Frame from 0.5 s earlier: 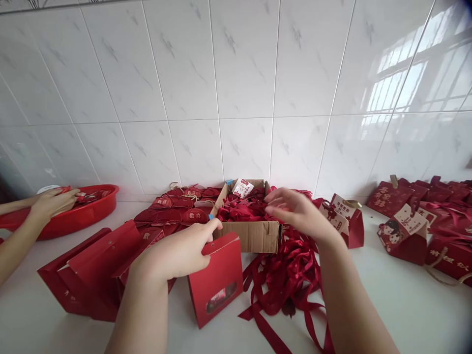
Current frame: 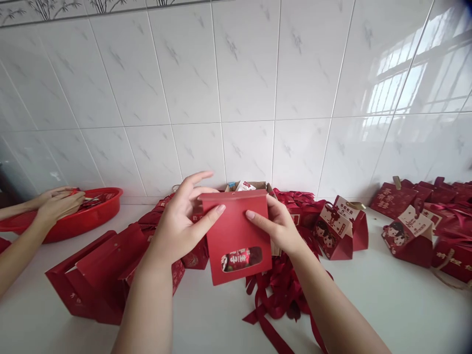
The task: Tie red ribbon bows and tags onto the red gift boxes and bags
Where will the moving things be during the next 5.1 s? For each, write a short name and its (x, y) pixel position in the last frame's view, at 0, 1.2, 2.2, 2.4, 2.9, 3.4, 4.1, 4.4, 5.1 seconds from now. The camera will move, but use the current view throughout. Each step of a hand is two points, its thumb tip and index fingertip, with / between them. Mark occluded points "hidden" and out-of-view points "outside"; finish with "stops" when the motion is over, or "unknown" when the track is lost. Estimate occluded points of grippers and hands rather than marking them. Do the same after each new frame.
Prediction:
red gift box with oval window: (237, 238) (115, 227) (211, 270) (225, 251) (230, 249) (261, 222) (265, 225) (266, 224) (272, 222)
white folded wedding couple tag: (244, 187) (244, 187) (289, 188) (272, 202) (250, 225) (276, 204) (274, 210) (274, 208) (272, 205)
left hand: (224, 206)/(212, 173) (129, 186)/(118, 181) (218, 225)/(208, 193) (223, 204)/(215, 183) (225, 200)/(218, 195) (247, 201)/(249, 183) (246, 203)/(246, 178) (246, 204)/(245, 175) (254, 209)/(251, 173)

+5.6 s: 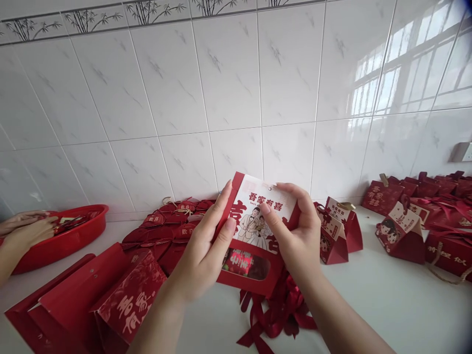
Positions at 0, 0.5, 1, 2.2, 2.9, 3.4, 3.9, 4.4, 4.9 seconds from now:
red gift box with oval window: (252, 237) (253, 237) (236, 269) hidden hidden hidden (231, 289) (238, 287) (236, 293)
white folded wedding couple tag: (258, 214) (259, 215) (235, 246) hidden hidden hidden (235, 285) (237, 281) (235, 287)
dark red strap handle with flower end: hidden hidden hidden hidden (250, 209) (249, 195) (258, 217) (249, 222) (240, 236)
left hand: (234, 219)/(231, 182) (237, 222)/(230, 183) (222, 211)/(222, 221) unknown
right hand: (264, 206)/(276, 190) (266, 207)/(276, 192) (240, 235)/(244, 216) (240, 205)/(243, 202) (245, 209)/(248, 205) (242, 186)/(246, 180) (256, 212)/(253, 201) (259, 225)/(247, 218) (241, 241)/(237, 236)

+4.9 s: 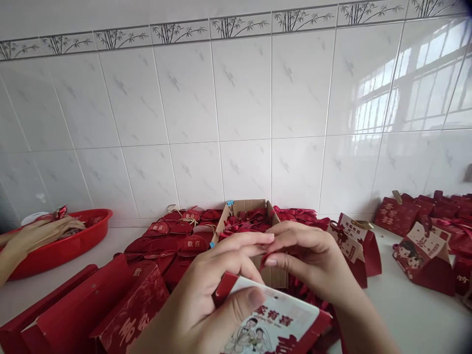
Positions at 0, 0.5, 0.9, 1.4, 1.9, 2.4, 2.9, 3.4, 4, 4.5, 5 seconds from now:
red gift box with oval window: (269, 329) (264, 327) (262, 325) (260, 321) (271, 344) (288, 347) (293, 352) (290, 341) (237, 283) (250, 279) (254, 278)
white folded wedding couple tag: (267, 322) (264, 320) (264, 309) (263, 307) (271, 336) (289, 341) (294, 345) (292, 332) (242, 260) (248, 258) (254, 260)
dark red strap handle with flower end: (267, 258) (275, 250) (278, 245) (274, 241) (293, 269) (291, 271) (290, 270) (285, 259) (290, 275) (267, 276) (269, 268)
left hand: (260, 290)/(262, 294) (256, 286)/(258, 290) (258, 275)/(262, 281) (258, 268)/(260, 276) (261, 291)/(256, 309) (281, 312)/(278, 316) (284, 314)/(279, 320) (282, 296)/(277, 304) (230, 233)/(231, 247) (236, 232)/(241, 242) (247, 247)/(251, 260)
right hand: (268, 263)/(265, 257) (278, 234)/(276, 228) (281, 230)/(269, 216) (272, 243)/(262, 218) (289, 269)/(299, 262) (287, 268)/(296, 263) (289, 269)/(295, 264) (283, 253)/(290, 257) (294, 264)/(295, 268) (260, 264)/(264, 265) (263, 258)/(265, 258)

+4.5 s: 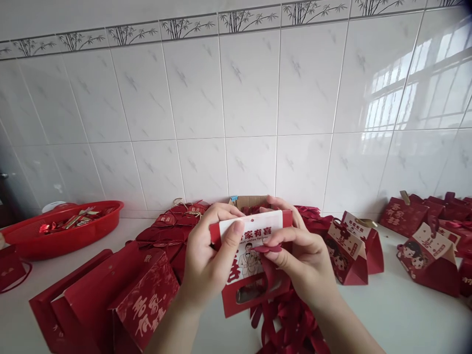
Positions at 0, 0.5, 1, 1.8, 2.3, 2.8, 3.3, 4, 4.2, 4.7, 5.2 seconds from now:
red gift box with oval window: (253, 263) (256, 262) (258, 262) (279, 243) (295, 233) (263, 255) (275, 248) (278, 243) (274, 239) (273, 240) (279, 241)
white folded wedding couple tag: (251, 245) (257, 247) (259, 254) (274, 239) (303, 222) (256, 263) (266, 259) (275, 250) (274, 245) (270, 250) (278, 249)
dark red strap handle with flower end: (268, 261) (271, 254) (273, 263) (287, 234) (286, 219) (216, 258) (228, 267) (250, 288) (261, 308) (259, 307) (253, 315)
left hand: (241, 221)/(245, 230) (251, 234)/(254, 246) (255, 247)/(260, 256) (308, 261)/(253, 216) (265, 231)/(262, 236) unknown
right hand: (262, 251)/(266, 251) (266, 246)/(267, 244) (268, 253)/(271, 254) (286, 219)/(305, 226) (318, 206)/(333, 214) (266, 279)/(271, 292) (282, 275)/(280, 291) (282, 272)/(285, 281) (286, 271)/(288, 281) (293, 280)/(288, 294) (300, 280)/(294, 313)

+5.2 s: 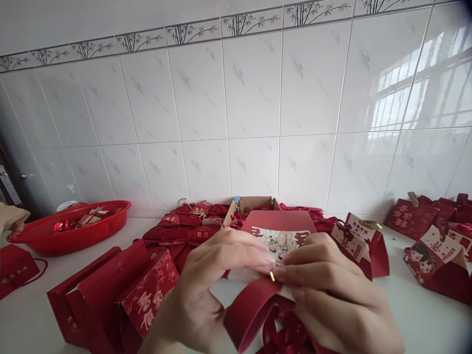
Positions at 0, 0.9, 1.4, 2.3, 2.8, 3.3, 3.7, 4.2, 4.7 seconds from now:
red gift box with oval window: (277, 241) (251, 222) (252, 223) (264, 234) (277, 227) (280, 223) (277, 224) (274, 226) (274, 231)
white folded wedding couple tag: (276, 249) (253, 224) (256, 229) (266, 244) (271, 238) (275, 230) (273, 230) (270, 231) (272, 236)
dark red strap handle with flower end: (251, 310) (261, 262) (262, 272) (275, 317) (258, 292) (267, 264) (268, 262) (268, 262) (265, 266)
left hand: (263, 291)/(274, 265) (242, 244)/(260, 242) (246, 249)/(266, 245) unknown
right hand: (297, 279)/(290, 309) (277, 251)/(275, 261) (278, 264)/(270, 255) (304, 300)/(285, 296) (288, 266)/(278, 275) (288, 256)/(274, 264) (286, 255)/(275, 265) (287, 253)/(274, 262) (287, 246)/(277, 253)

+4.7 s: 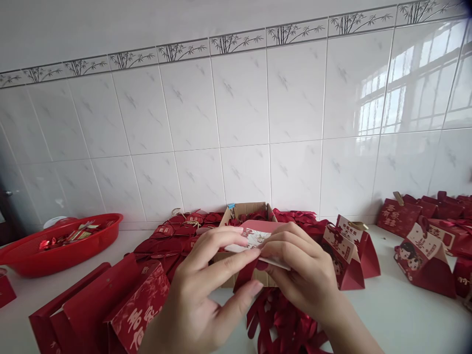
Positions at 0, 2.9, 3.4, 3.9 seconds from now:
red gift box with oval window: (262, 238) hidden (375, 256) (375, 256)
white folded wedding couple tag: (260, 243) hidden (367, 240) (367, 240)
red floral gift box with Chinese lettering: (139, 315) (139, 315) (147, 316) (205, 310)
left hand: (245, 276)/(262, 257) (178, 227)/(169, 220) (159, 242)/(160, 236) (195, 269)/(210, 259)

